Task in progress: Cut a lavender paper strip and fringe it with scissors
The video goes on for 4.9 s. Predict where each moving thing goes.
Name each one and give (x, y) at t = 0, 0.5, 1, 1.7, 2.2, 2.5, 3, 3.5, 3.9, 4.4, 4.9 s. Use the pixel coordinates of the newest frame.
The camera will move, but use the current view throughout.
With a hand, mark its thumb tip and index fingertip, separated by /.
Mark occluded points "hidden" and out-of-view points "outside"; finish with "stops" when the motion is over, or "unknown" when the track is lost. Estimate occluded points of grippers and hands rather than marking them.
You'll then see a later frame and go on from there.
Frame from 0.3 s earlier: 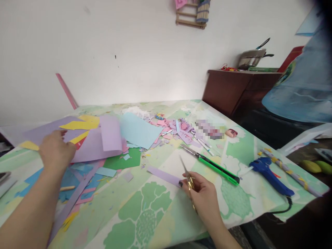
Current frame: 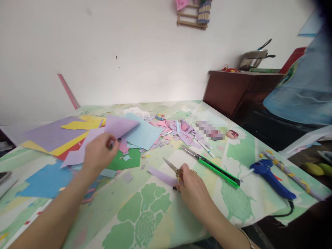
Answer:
gold-handled scissors: (178, 173) (172, 169) (158, 161) (156, 169) (163, 169) (163, 172) stops
lavender paper sheet: (106, 135) (107, 144) stops
lavender paper strip: (163, 177) (161, 175) (152, 164) (148, 172) (129, 170) (134, 170) (137, 169) stops
left hand: (117, 141)/(114, 140) (148, 175)/(140, 180) (153, 158)/(152, 155) (148, 153)/(149, 156) (144, 157)/(141, 165) (148, 158)/(147, 164) (147, 157)/(151, 164) (147, 158)/(150, 167) stops
right hand: (184, 185)/(180, 180) (182, 180)/(179, 176) (163, 173)/(163, 165) (150, 184)/(153, 171) (157, 171)/(163, 178) (156, 175)/(162, 182) (155, 177)/(165, 184) (154, 177)/(162, 184) (154, 177)/(164, 183) stops

